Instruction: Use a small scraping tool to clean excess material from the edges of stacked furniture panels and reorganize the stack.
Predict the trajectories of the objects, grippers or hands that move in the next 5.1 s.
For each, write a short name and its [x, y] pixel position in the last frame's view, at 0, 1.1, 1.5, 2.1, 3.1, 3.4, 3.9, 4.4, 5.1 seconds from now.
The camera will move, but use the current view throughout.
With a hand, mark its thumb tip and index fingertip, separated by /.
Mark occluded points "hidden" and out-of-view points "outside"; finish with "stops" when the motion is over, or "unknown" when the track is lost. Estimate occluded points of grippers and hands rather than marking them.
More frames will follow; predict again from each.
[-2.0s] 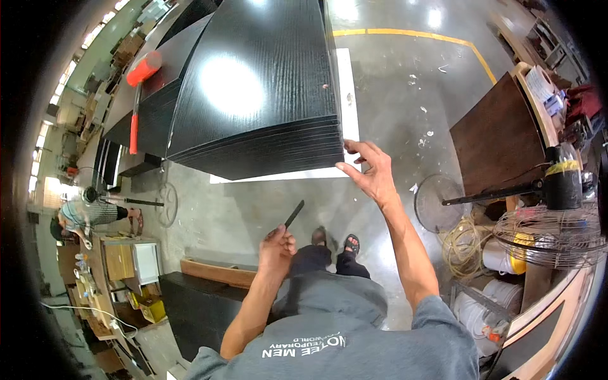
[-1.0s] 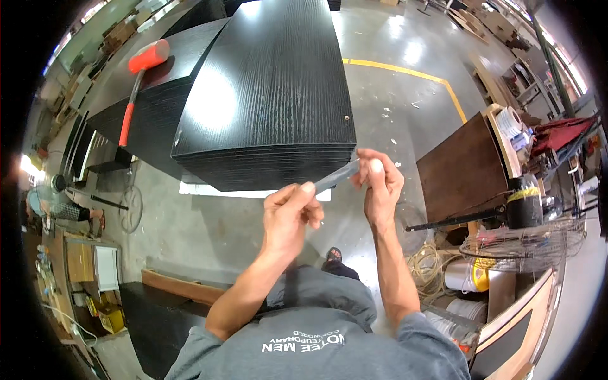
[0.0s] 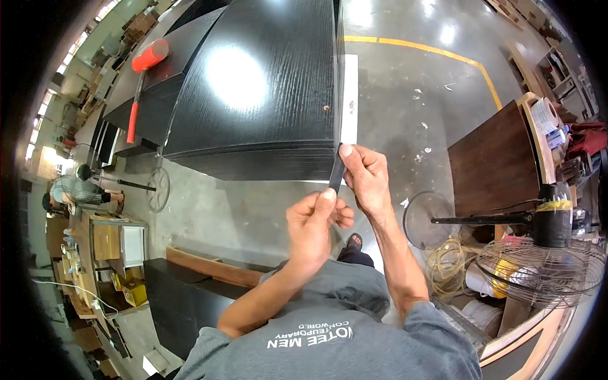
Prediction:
flat dark metal scraper blade: [336, 171] [345, 173] [341, 185] [337, 195] [336, 187] [330, 183] [336, 185] [331, 187] [281, 210]
left hand: [328, 191]/[341, 204] [338, 196]/[347, 207] [338, 197]/[344, 210] [326, 199]/[325, 209] [324, 185]/[325, 196] [317, 182]/[319, 194] [324, 189]/[322, 200] [320, 187]/[319, 197] [273, 215]/[271, 225]
right hand: [345, 144]/[348, 173] [348, 155]/[356, 178] [345, 169]/[348, 186] [350, 188]/[345, 204] [350, 180]/[342, 191] [344, 176]/[339, 187] [348, 176]/[342, 188] [345, 182]/[338, 191] [331, 185]/[346, 172]

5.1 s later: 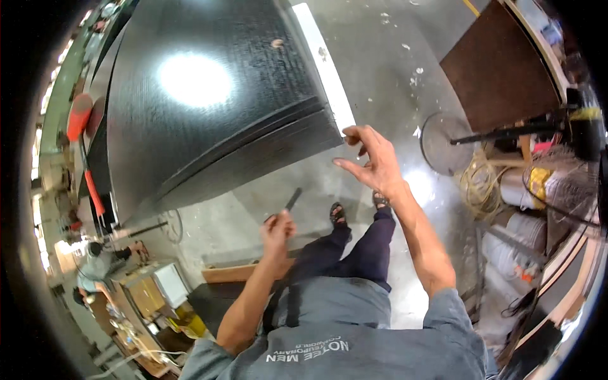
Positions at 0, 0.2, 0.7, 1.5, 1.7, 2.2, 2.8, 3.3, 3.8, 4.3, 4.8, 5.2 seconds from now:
flat dark metal scraper blade: [293, 200] [273, 226] [308, 247] [313, 238] [317, 234] [353, 184] [326, 128] [319, 116] [326, 117] [330, 125] [331, 131] [333, 127]
left hand: [285, 210]/[288, 221] [268, 237]/[274, 246] [306, 259]/[317, 266] [312, 250]/[323, 255] [312, 249]/[322, 255] [318, 209]/[333, 235] [277, 151]/[314, 171] [275, 140]/[311, 157] [294, 139]/[324, 154] [300, 139]/[320, 149] [307, 142]/[325, 158] [310, 141]/[329, 150]
right hand: [340, 153]/[352, 129] [339, 151]/[344, 125] [281, 157]/[295, 7] [329, 140]/[338, 110] [334, 137]/[343, 123] [393, 170]/[361, 170] [372, 76]/[360, 142] [351, 71]/[350, 131] [354, 84]/[355, 130] [351, 93]/[351, 141] [349, 105]/[349, 142] [352, 107]/[354, 141]

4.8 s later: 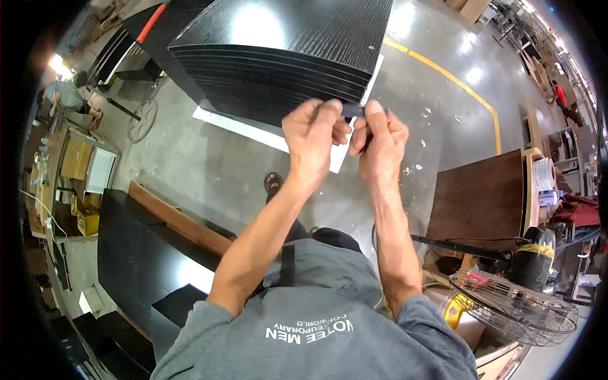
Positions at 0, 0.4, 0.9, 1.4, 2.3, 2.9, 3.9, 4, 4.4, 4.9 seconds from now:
flat dark metal scraper blade: [353, 110] [354, 112] [346, 126] [339, 139] [333, 159] [338, 152] [338, 143] [339, 147] [274, 187] [241, 214]
left hand: [336, 105]/[338, 121] [337, 107]/[341, 122] [332, 119]/[334, 134] [328, 129]/[327, 143] [323, 148]/[323, 155] [328, 152]/[329, 163] [324, 143]/[321, 154] [327, 148]/[324, 156] [264, 191]/[266, 196] [234, 222]/[237, 228]
right hand: [374, 104]/[356, 125] [372, 111]/[356, 132] [364, 119]/[349, 137] [355, 131]/[342, 149] [346, 148]/[337, 165] [355, 143]/[347, 163] [357, 135]/[343, 154] [351, 149]/[339, 166] [326, 150]/[343, 154] [333, 135]/[355, 136]

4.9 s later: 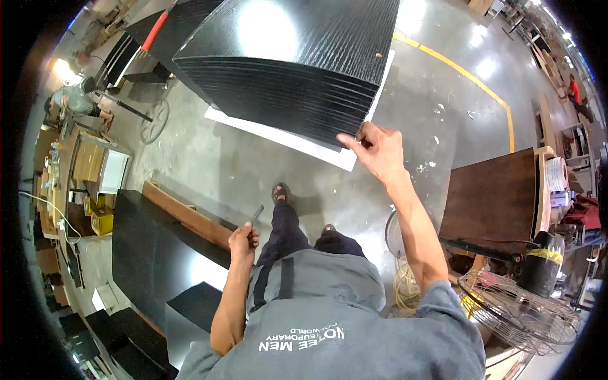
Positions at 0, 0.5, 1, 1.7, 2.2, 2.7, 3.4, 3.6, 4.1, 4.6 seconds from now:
flat dark metal scraper blade: [256, 216] [272, 211] [278, 211] [278, 210] [279, 208] [282, 211] [358, 155] [368, 130] [360, 141] [354, 150]
left hand: [249, 223]/[251, 229] [264, 216]/[266, 224] [270, 216]/[272, 222] [270, 216]/[271, 223] [271, 214]/[272, 221] [273, 217]/[275, 223] [338, 165]/[342, 176] [353, 142]/[359, 158] [351, 158]/[355, 174] [343, 162]/[347, 176]
right hand: [343, 140]/[365, 140] [357, 133]/[368, 132] [355, 126]/[373, 123] [362, 122]/[378, 118] [369, 96]/[381, 59] [350, 126]/[383, 76] [376, 142]/[366, 157] [385, 107]/[378, 135] [375, 123]/[371, 149] [367, 135]/[361, 160]

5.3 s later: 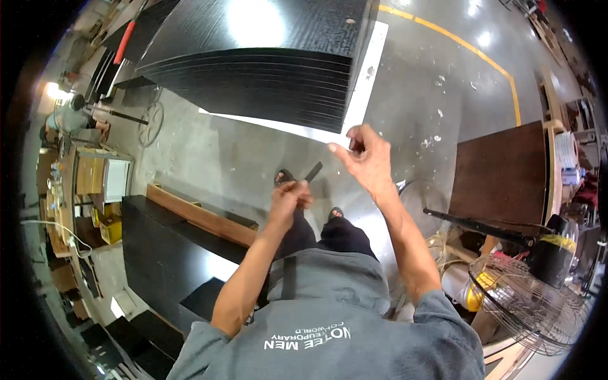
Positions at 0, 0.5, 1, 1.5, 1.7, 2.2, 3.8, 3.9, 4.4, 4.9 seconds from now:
flat dark metal scraper blade: [312, 174] [304, 158] [344, 116] [342, 123] [344, 87] [336, 152] [281, 163] [299, 142] [349, 87] [349, 100]
left hand: [305, 180]/[307, 189] [289, 169]/[294, 185] [333, 127]/[331, 147] [317, 121]/[318, 143] [307, 82]/[316, 111] [323, 149]/[324, 160] [265, 175]/[272, 190] [273, 161]/[283, 180] [321, 115]/[340, 141] [331, 139]/[346, 156]
right hand: [334, 143]/[352, 143] [343, 118]/[354, 113] [368, 99]/[359, 124] [368, 114]/[352, 135] [381, 76]/[358, 100] [352, 146]/[345, 160] [337, 128]/[351, 93] [354, 143]/[360, 113] [380, 62]/[366, 103] [369, 73]/[366, 115]

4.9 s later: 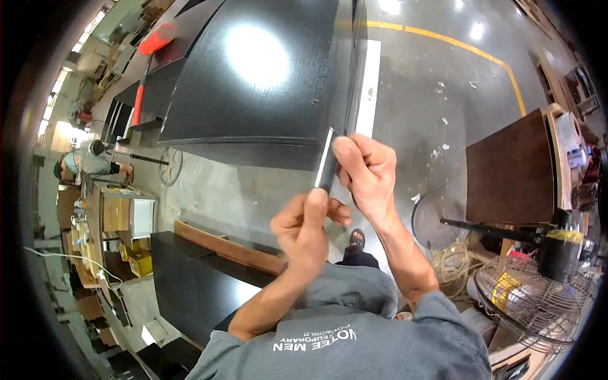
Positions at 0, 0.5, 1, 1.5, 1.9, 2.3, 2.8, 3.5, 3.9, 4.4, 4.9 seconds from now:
flat dark metal scraper blade: [326, 161] [340, 190] [317, 192] [242, 208] [244, 206] [244, 209] [242, 205] [199, 170] [181, 179] [167, 157] [155, 172]
left hand: [316, 194]/[331, 204] [332, 194]/[334, 205] [311, 197]/[310, 205] [237, 212]/[239, 220] [238, 210]/[238, 218] [236, 213]/[239, 222] [235, 209]/[239, 216] [191, 171]/[191, 180] [174, 173]/[173, 181] [162, 147]/[160, 159] [150, 144]/[155, 138]
right hand: [337, 138]/[342, 170] [348, 179]/[348, 193] [357, 174]/[348, 179] [345, 168]/[336, 162] [329, 166]/[349, 142] [354, 165]/[370, 146] [340, 156]/[344, 133] [212, 192]/[218, 195] [187, 182]/[186, 187] [172, 161]/[170, 170] [152, 173]/[157, 187]

